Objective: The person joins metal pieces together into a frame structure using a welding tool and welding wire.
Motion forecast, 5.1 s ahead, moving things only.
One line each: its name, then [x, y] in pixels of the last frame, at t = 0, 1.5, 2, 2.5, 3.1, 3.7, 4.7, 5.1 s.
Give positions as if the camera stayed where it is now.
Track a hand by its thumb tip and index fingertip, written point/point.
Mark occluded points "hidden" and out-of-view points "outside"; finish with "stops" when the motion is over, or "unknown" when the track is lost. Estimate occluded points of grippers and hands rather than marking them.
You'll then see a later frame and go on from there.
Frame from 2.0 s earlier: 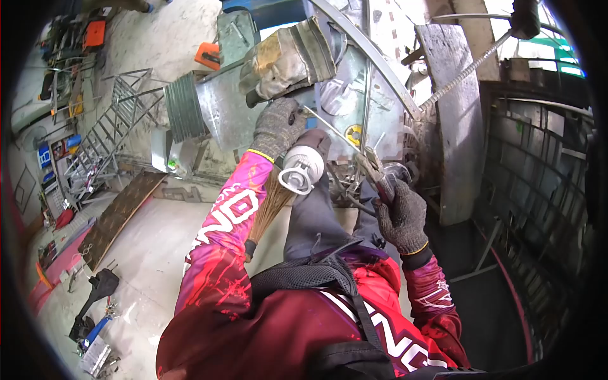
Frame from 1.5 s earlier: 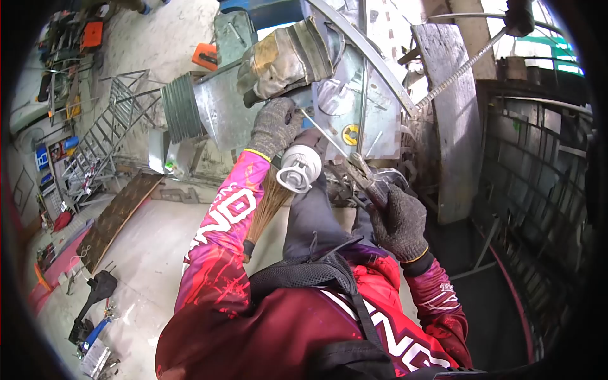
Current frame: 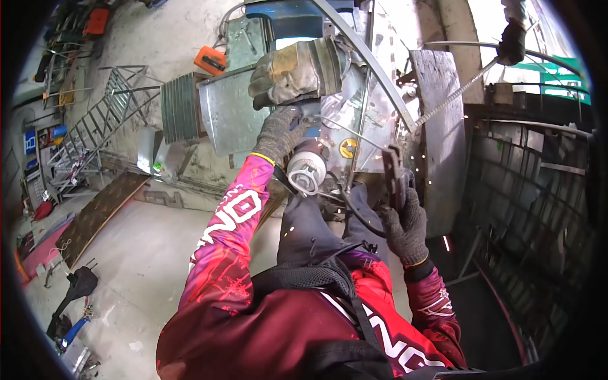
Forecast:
welding electrode holder with rod: [393, 178] [393, 172] [386, 175] [381, 178] [394, 176] [386, 171] [476, 228] [486, 245]
left hand: [306, 124]/[297, 115] [300, 127]/[296, 113] [307, 122]/[298, 106] [309, 125]/[293, 109] [289, 121]/[277, 112] [298, 123]/[283, 113] [250, 123]/[250, 111] [329, 51]/[332, 38]
right hand: [383, 206]/[395, 188] [383, 195]/[394, 178] [381, 198]/[392, 178] [380, 202]/[393, 181] [384, 200]/[387, 192] [377, 202]/[381, 190] [452, 246]/[457, 231] [474, 256]/[472, 240]

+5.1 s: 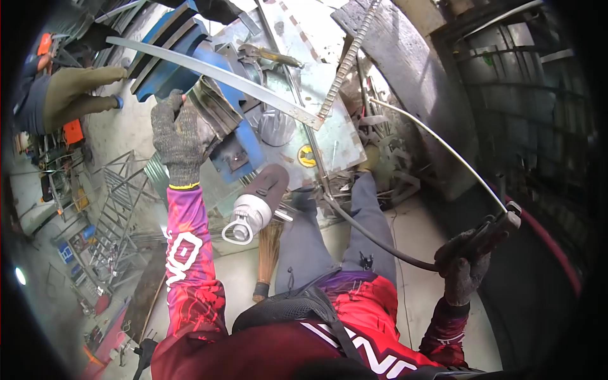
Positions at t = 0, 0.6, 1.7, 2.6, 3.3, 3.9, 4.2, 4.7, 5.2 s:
welding electrode holder with rod: [486, 235] [460, 212] [452, 208] [455, 212] [448, 212] [446, 208] [455, 214] [444, 227] [461, 220]
left hand: [188, 108]/[181, 96] [246, 106]/[237, 70] [252, 101]/[247, 75] [248, 104]/[243, 70] [257, 103]/[251, 74] [250, 115]/[246, 92] [246, 106]/[239, 73] [248, 107]/[240, 74] [234, 110]/[225, 84]
right hand: [464, 262]/[468, 229] [434, 238]/[440, 216] [430, 236]/[433, 217] [432, 238]/[432, 221] [425, 239]/[426, 221] [423, 233]/[424, 223] [430, 239]/[430, 219] [454, 230]/[435, 222] [425, 244]/[431, 223]

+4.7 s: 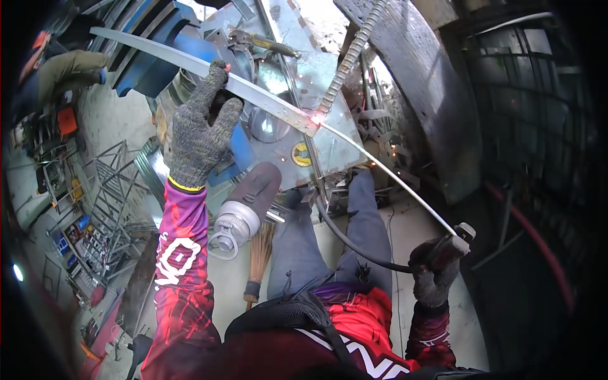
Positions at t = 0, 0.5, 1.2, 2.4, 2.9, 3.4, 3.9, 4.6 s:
welding electrode holder with rod: [448, 250] [467, 243] [453, 244] [444, 223] [445, 212] [440, 203] [438, 204] [437, 197]
left hand: [233, 105]/[224, 66] [217, 107]/[207, 77] [226, 101]/[213, 62] [234, 90]/[223, 53] [231, 73]/[222, 44] [232, 71]/[222, 44] [231, 69]/[221, 42] [233, 65]/[223, 39]
right hand: [459, 255]/[440, 243] [427, 267]/[435, 244] [432, 258]/[430, 241] [412, 244]/[419, 225] [411, 237]/[420, 213] [408, 228]/[416, 207] [406, 224]/[414, 206] [407, 219]/[409, 201]

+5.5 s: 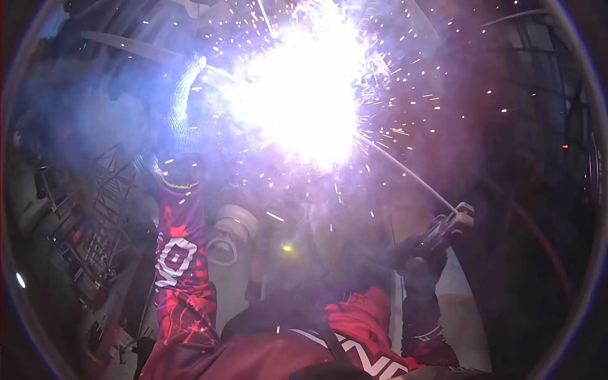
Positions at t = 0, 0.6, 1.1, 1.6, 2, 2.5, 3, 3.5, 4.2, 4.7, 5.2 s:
welding electrode holder with rod: [444, 233] [445, 178] [423, 131] [435, 195] [472, 207] [484, 207] [484, 205] [488, 198] [492, 201] stops
left hand: [207, 95]/[196, 64] [205, 115]/[197, 94] [219, 166]/[217, 159] [223, 200]/[225, 202] [225, 186]/[229, 187] [235, 193]/[237, 191] [240, 183]/[241, 179] [240, 182]/[240, 178] [241, 178]/[241, 171] stops
right hand: [413, 258]/[412, 239] [420, 202]/[416, 185] [403, 155]/[401, 142] [399, 206]/[405, 184] [437, 219]/[440, 193] [446, 221]/[455, 197] [455, 215]/[459, 194] [457, 210]/[462, 187] [458, 214]/[464, 190] [462, 214]/[468, 191] [462, 214]/[469, 190]

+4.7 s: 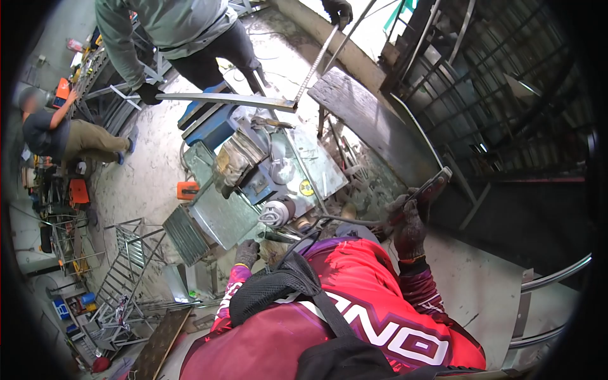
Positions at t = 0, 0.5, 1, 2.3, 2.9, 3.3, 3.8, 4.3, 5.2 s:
welding electrode holder with rod: [430, 187] [429, 186] [428, 181] [417, 177] [414, 176] [406, 169] [389, 159] [396, 161] [394, 164]
right hand: [412, 202]/[412, 191] [411, 201]/[411, 189] [409, 198]/[410, 187] [400, 195]/[399, 183] [396, 195]/[397, 183] [389, 192]/[390, 177] [369, 184]/[371, 172] [378, 184]/[380, 173] [377, 186]/[378, 175]

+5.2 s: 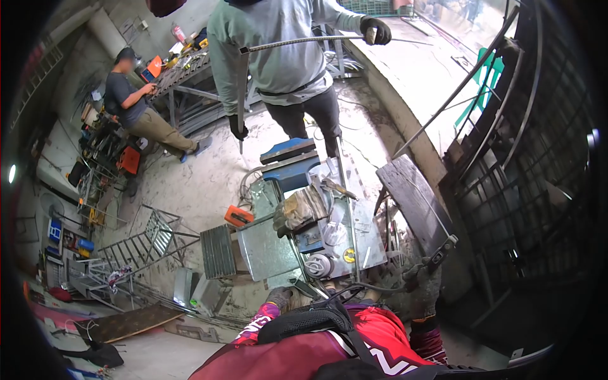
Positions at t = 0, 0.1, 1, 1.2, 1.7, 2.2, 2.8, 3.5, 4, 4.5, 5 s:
welding electrode holder with rod: [441, 253] [441, 254] [443, 258] [444, 257] [444, 255] [445, 254] [450, 257] [440, 263] [431, 245] [413, 233] [408, 224]
left hand: [292, 294]/[288, 292] [293, 294]/[288, 292] [292, 292]/[289, 291] [292, 292]/[289, 291] [292, 293]/[288, 292] [293, 290]/[288, 290] [290, 294]/[286, 294] [259, 237]/[257, 233] [295, 186]/[294, 179] [291, 158]/[285, 154] [296, 179]/[289, 166]
right hand: [423, 267]/[426, 259] [424, 268]/[427, 260] [426, 271]/[429, 264] [427, 270]/[430, 262] [427, 268]/[431, 260] [427, 268]/[431, 260] [433, 270]/[435, 263] [425, 274]/[427, 265] [421, 256]/[419, 249] [412, 242]/[401, 243] [410, 230]/[399, 236]

